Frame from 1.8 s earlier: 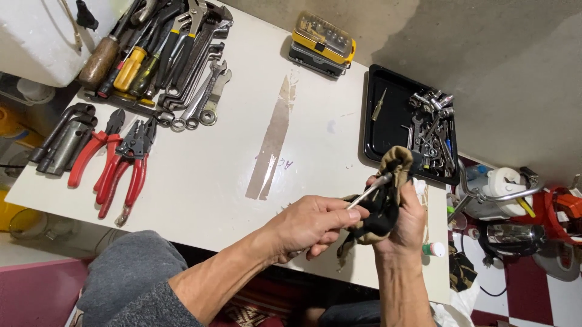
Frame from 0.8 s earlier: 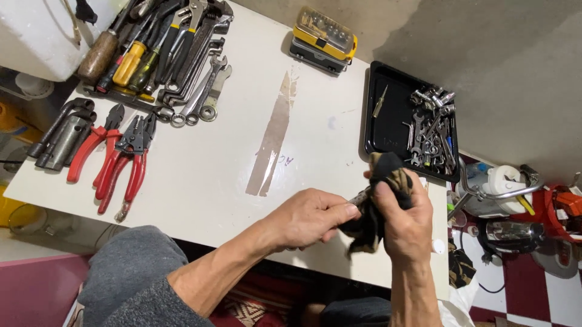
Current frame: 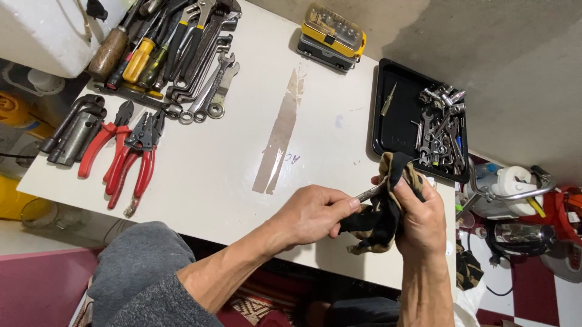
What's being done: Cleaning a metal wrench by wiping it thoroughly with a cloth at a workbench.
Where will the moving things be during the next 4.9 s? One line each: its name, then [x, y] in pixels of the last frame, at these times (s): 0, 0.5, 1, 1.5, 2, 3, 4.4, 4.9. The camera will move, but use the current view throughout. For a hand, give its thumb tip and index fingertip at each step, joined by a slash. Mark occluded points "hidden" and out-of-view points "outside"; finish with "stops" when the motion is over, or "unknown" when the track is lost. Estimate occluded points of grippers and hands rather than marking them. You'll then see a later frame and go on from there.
silver combination wrench: [359, 199] [364, 198] [361, 199] [375, 204] [355, 180] [368, 206] [355, 207] [369, 204]
camouflage cloth: [385, 203] [389, 200] [386, 201] [404, 195] [411, 197] [396, 207] [388, 211] [398, 207]
left hand: [355, 201]/[359, 214] [359, 203]/[364, 216] [352, 204]/[356, 217] [372, 205]/[374, 219] [349, 186]/[360, 194] [363, 205]/[370, 212] [356, 188]/[362, 212] [364, 199]/[370, 216]
right hand: [395, 174]/[390, 171] [417, 168]/[403, 174] [398, 173]/[396, 182] [417, 169]/[428, 193] [453, 173]/[433, 167] [407, 183]/[414, 188] [399, 185]/[400, 194] [419, 174]/[420, 181]

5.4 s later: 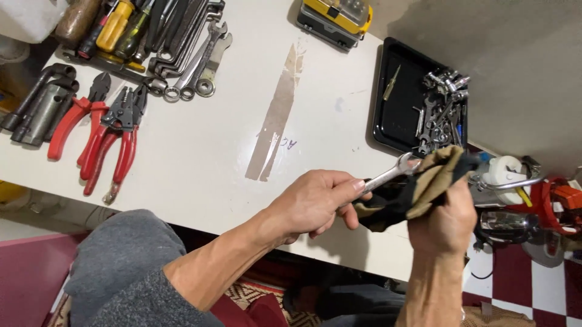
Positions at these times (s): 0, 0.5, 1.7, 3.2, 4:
silver combination wrench: [371, 185] [368, 192] [356, 149] [346, 178] [341, 178]
camouflage cloth: [420, 189] [391, 201] [349, 195] [374, 162] [382, 173]
left hand: [361, 183]/[369, 203] [359, 189]/[363, 207] [313, 124]/[356, 165] [327, 139]/[349, 176] [320, 136]/[346, 172]
right hand: [456, 160]/[439, 153] [424, 161]/[410, 162] [350, 202]/[364, 181] [382, 149]/[389, 137] [379, 167]/[387, 157]

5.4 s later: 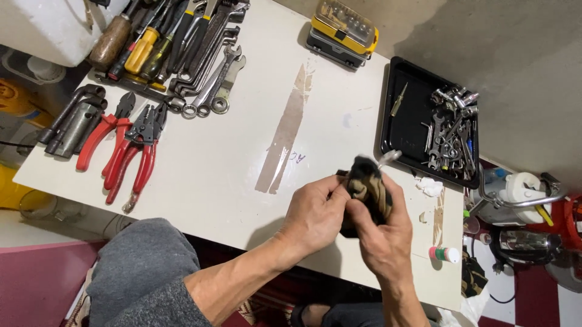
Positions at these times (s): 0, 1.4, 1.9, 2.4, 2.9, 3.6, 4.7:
silver combination wrench: [353, 188] [345, 207] [374, 190] [373, 206] [369, 202] [365, 196] [361, 198]
camouflage cloth: [366, 193] [369, 201] [409, 180] [416, 187] [408, 185] [399, 183] [385, 183]
left hand: [352, 181]/[359, 199] [346, 198]/[367, 186] [366, 198]/[372, 187] [374, 217]/[375, 198] [374, 211]/[375, 190] [364, 202]/[373, 188] [358, 213]/[363, 194]
right hand: [352, 204]/[369, 172] [363, 195]/[366, 181] [427, 173]/[427, 164] [448, 169]/[435, 167] [412, 171]/[425, 164] [387, 176]/[395, 172] [389, 170]/[393, 170]

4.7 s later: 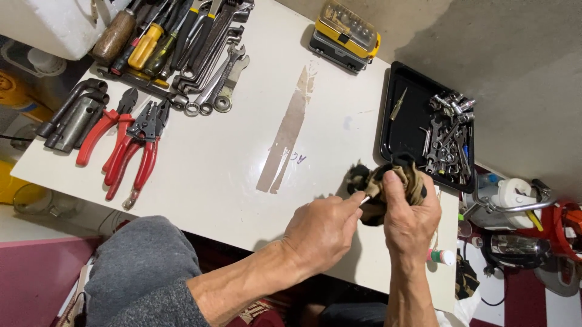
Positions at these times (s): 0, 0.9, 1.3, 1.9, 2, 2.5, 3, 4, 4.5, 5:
silver combination wrench: [363, 201] [363, 198] [347, 174] [352, 164] [351, 169] [361, 195] [361, 188] [366, 191] [368, 201] [364, 200]
camouflage cloth: [387, 186] [386, 199] [351, 180] [366, 170] [378, 183] [373, 179] [408, 187] [408, 179] [394, 192] [380, 190]
left hand: [359, 216]/[364, 196] [360, 207]/[370, 203] [346, 182]/[351, 169] [347, 177]/[353, 160] [344, 181]/[350, 168] [358, 208]/[365, 189] [355, 202]/[366, 181] [360, 205]/[366, 182] [358, 216]/[365, 203] [354, 211]/[363, 196]
right hand: [391, 174]/[395, 174] [414, 171]/[407, 174] [376, 182]/[376, 177] [378, 186]/[382, 189] [404, 188]/[402, 185] [381, 173]/[375, 174] [462, 179]/[428, 155] [402, 187]/[438, 156] [417, 172]/[418, 168] [384, 175]/[387, 174]

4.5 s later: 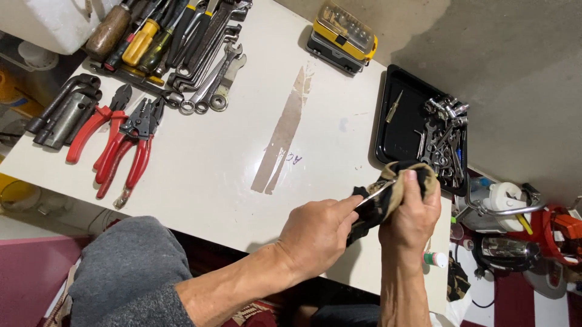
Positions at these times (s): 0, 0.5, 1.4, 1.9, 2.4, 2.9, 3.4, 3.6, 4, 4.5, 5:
silver combination wrench: [364, 202] [360, 201] [367, 206] [363, 203] [372, 198] [364, 205] [363, 190] [366, 192] [356, 194] [360, 205] [351, 202]
camouflage cloth: [389, 193] [376, 190] [402, 191] [389, 186] [404, 204] [388, 201] [405, 183] [398, 186] [404, 193] [396, 184] [374, 199]
left hand: [354, 217]/[361, 203] [350, 211]/[359, 197] [360, 209]/[365, 207] [358, 207]/[365, 205] [360, 204]/[367, 200] [358, 212]/[371, 206] [354, 176]/[356, 217] [356, 182]/[353, 220] [349, 168]/[360, 201] [351, 173]/[367, 219] [351, 163]/[356, 227]
right hand: [412, 174]/[414, 170] [380, 176]/[383, 175] [418, 164]/[415, 163] [387, 182]/[402, 167] [459, 177]/[441, 173] [400, 183]/[406, 180] [406, 175]/[432, 163] [388, 182]/[416, 166] [415, 183]/[441, 179] [397, 170]/[415, 177] [371, 181]/[382, 175]

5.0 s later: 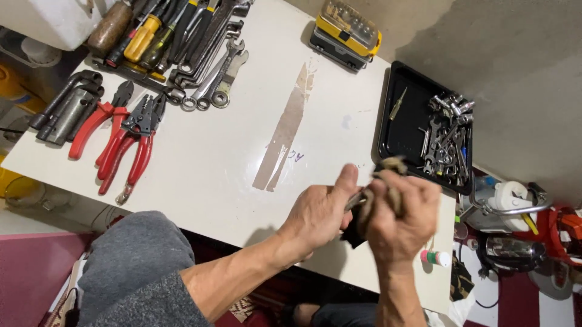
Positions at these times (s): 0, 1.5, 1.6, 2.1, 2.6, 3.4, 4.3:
silver combination wrench: [354, 201] [356, 189] [351, 191] [361, 187] [361, 188] [366, 198] [329, 153]
camouflage cloth: [377, 198] [385, 200] [364, 209] [385, 198] [387, 197] [385, 198] [359, 230]
left hand: [353, 161]/[358, 226] [348, 160]/[346, 223] [346, 161]/[342, 225] [351, 192]/[355, 204] [352, 194]/[355, 220] [359, 197]/[370, 188] [355, 171]/[367, 168]
right hand: [375, 180]/[385, 173] [399, 178]/[407, 163] [366, 193]/[376, 178] [410, 174]/[417, 164] [413, 178]/[419, 165] [406, 175]/[414, 166] [380, 191]/[384, 186]

